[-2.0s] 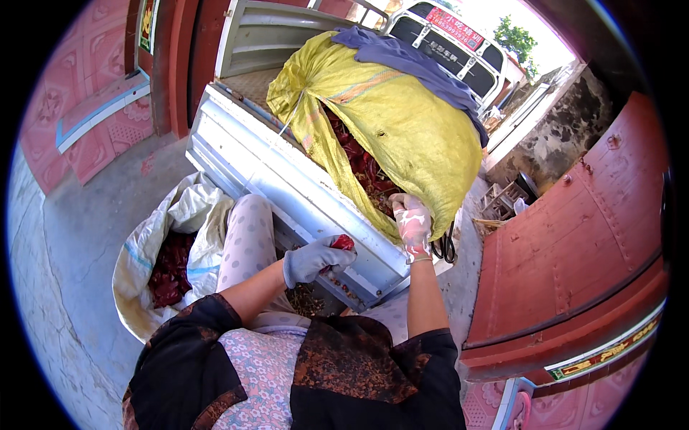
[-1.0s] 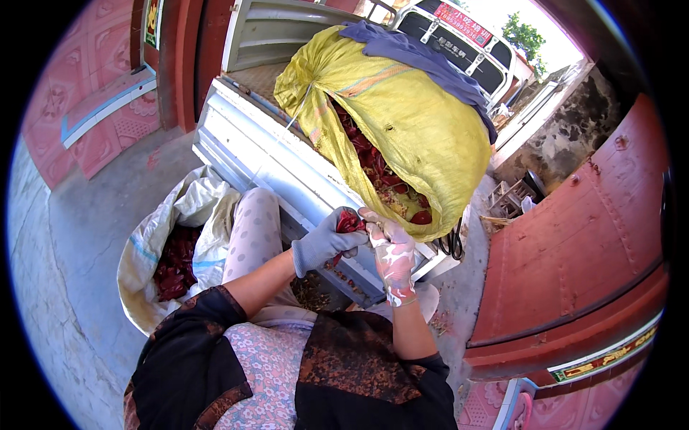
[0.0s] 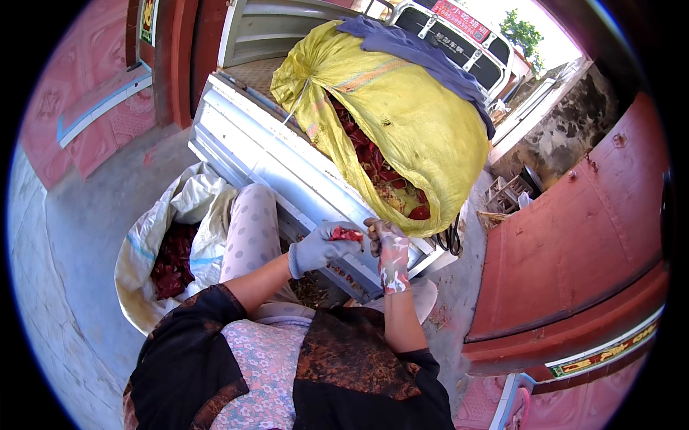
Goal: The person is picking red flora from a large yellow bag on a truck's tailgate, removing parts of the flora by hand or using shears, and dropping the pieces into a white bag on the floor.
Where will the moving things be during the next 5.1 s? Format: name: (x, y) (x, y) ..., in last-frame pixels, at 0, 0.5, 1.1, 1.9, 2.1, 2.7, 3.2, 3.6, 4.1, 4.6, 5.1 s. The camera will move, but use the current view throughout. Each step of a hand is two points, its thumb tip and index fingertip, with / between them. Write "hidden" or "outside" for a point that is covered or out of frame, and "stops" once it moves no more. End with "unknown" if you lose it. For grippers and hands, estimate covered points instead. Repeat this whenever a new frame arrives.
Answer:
black-handled metal shears: (451, 240) (451, 240) (451, 240) (451, 240) (449, 236) (395, 280) (378, 274) (371, 279) (371, 270) (400, 270) (462, 271)
bunch of dried red chilies: (346, 235) (334, 230) (331, 218) (344, 220) (345, 218) (341, 222) (339, 223) (341, 220) (339, 220) (296, 211) (304, 217)
left hand: (354, 244)/(357, 245) (346, 241)/(345, 243) (347, 224)/(351, 227) (356, 229)/(359, 222) (357, 229)/(359, 225) (355, 232)/(351, 230) (351, 235)/(349, 228) (357, 233)/(356, 227) (353, 229)/(348, 237) (305, 217)/(305, 221) (312, 222)/(317, 221)
right hand: (376, 225)/(371, 223) (371, 179)/(368, 167) (400, 187)/(401, 178) (452, 233)/(460, 231) (454, 234)/(463, 230) (384, 294)/(399, 277) (364, 286)/(388, 282) (379, 289)/(352, 301) (364, 270)/(359, 281) (390, 282)/(413, 278) (461, 280)/(480, 275)

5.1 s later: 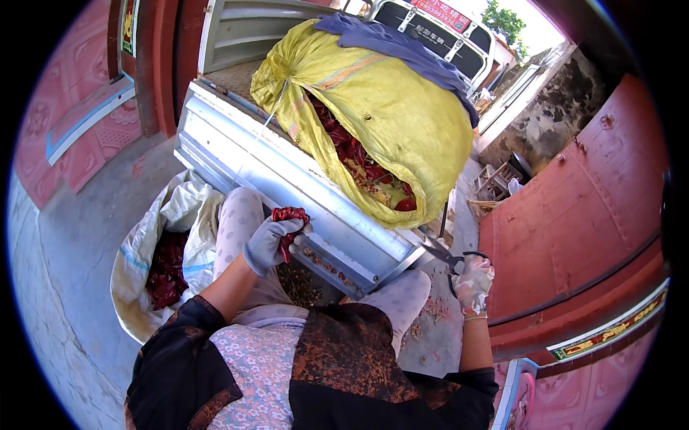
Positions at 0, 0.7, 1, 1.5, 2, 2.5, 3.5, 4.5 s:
black-handled metal shears: (452, 261) (440, 225) stops
bunch of dried red chilies: (289, 217) (299, 227) (296, 226) (301, 223) (303, 221) (315, 222) (310, 224) (173, 223)
left hand: (297, 222)/(302, 221) (309, 240)/(316, 228) (308, 239)/(310, 228) (313, 236)/(317, 229) (315, 233)/(324, 225) (323, 236)/(330, 228) (324, 239)/(325, 234) (184, 224)/(181, 229)
right hand: (453, 270)/(471, 263) (448, 201)/(447, 201) (406, 196)/(404, 195) (402, 202)/(404, 197) (396, 192)/(399, 182) (334, 232)/(328, 198) (333, 219)/(333, 220) (361, 198)/(366, 189)

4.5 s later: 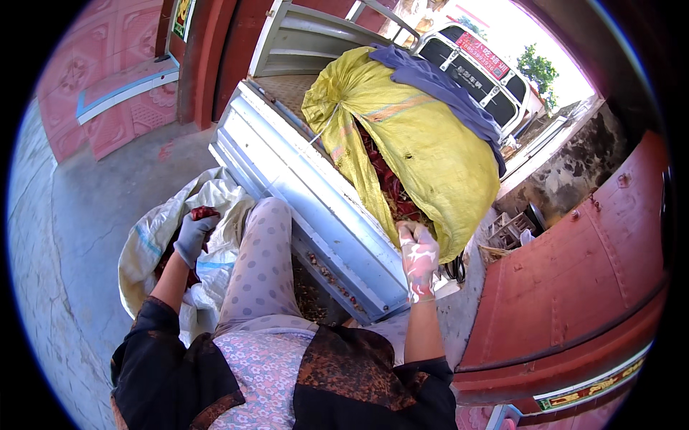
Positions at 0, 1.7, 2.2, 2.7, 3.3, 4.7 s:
large yellow woven sack: (407, 154) (406, 138) (408, 135) (403, 131) (401, 134) (409, 152)
left hand: (214, 217)/(210, 222) (350, 190)/(355, 180) (347, 199)/(355, 190) (344, 204)/(352, 196) (356, 202)/(360, 195) (363, 214)/(356, 222)
right hand: (394, 231)/(399, 224) (419, 134)/(426, 135) (414, 106)/(417, 103) (418, 101)/(433, 92) (417, 116)/(431, 107) (410, 190)/(418, 197)

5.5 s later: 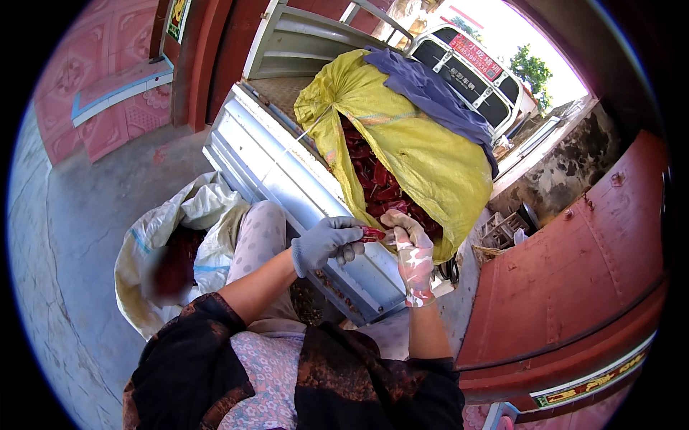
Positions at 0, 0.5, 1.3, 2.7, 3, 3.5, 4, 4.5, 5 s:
bunch of dried red chilies: (370, 234) (357, 246) (357, 263) (353, 268) (353, 261) (348, 245) (344, 236) (355, 258) (354, 261)
left hand: (361, 232)/(367, 233) (352, 246)/(355, 251) (349, 272)/(358, 268) (352, 276)/(357, 275) (355, 273)/(359, 269) (360, 258)/(350, 262) (355, 245)/(363, 244) (363, 259)/(366, 260) (359, 272)/(361, 260)
right hand: (393, 232)/(392, 216) (370, 256)/(368, 237) (379, 255)/(375, 245) (408, 240)/(408, 231) (381, 230)/(388, 220) (390, 229)/(399, 219) (413, 212)/(417, 205) (364, 265)/(361, 236) (365, 265)/(376, 271)

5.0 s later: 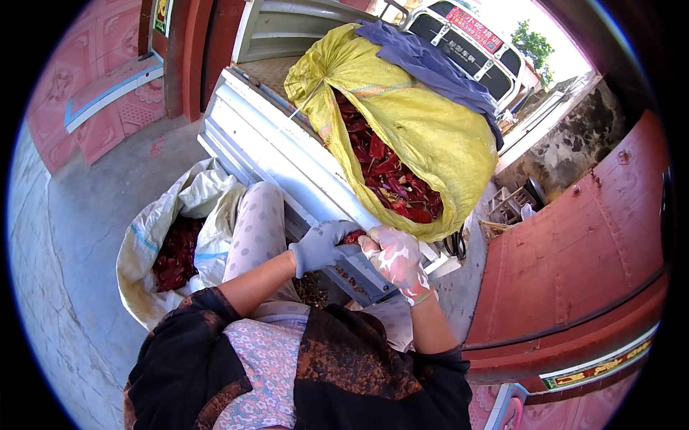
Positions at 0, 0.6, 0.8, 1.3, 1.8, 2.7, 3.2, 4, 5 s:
bunch of dried red chilies: (353, 238) (351, 247) (348, 235) (344, 234) (335, 218) (345, 235) (349, 239) (354, 230) (346, 224)
left hand: (358, 249)/(361, 236) (358, 256)/(356, 252) (359, 250)/(360, 250) (356, 251)/(353, 246) (354, 235)/(352, 231) (363, 257)/(370, 242) (362, 252)/(363, 241) (363, 246)/(367, 238) (367, 225)/(371, 227)
right hand: (364, 242)/(376, 247) (376, 233)/(367, 240) (373, 232)/(374, 243) (383, 206)/(392, 196) (407, 211)/(411, 192) (364, 242)/(363, 231) (372, 229)/(363, 228) (385, 218)/(381, 215) (415, 207)/(416, 203)

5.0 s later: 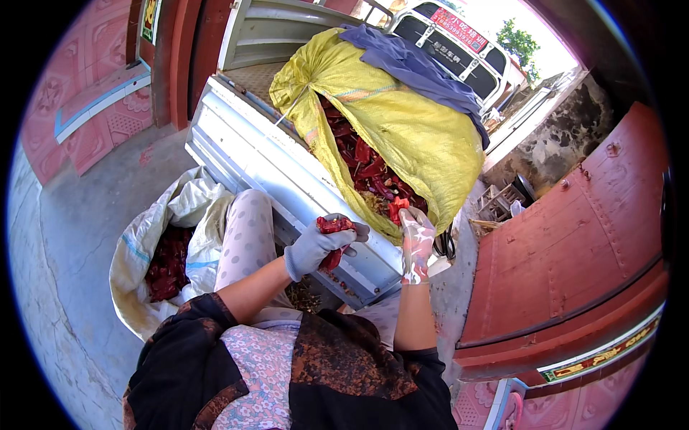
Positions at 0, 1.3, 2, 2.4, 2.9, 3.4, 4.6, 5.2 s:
bunch of dried red chilies: (334, 229) (337, 242) (341, 246) (337, 249) (341, 264) (271, 222) hidden hidden
small bunch of dried red chilies: hidden hidden hidden hidden hidden hidden (409, 196) (371, 226)
left hand: (355, 230)/(359, 231) (345, 233)/(356, 237) (356, 261)/(358, 232) (351, 265)/(350, 260) (348, 268)/(350, 254) (283, 236)/(280, 227) (336, 231)/(351, 241) (366, 218)/(379, 226)
right hand: (402, 210)/(403, 205) (355, 260)/(347, 250) (358, 245)/(354, 236) (359, 253)/(355, 244) (368, 237)/(356, 236) (387, 202)/(383, 189) (416, 201)/(420, 196) (367, 248)/(368, 236)

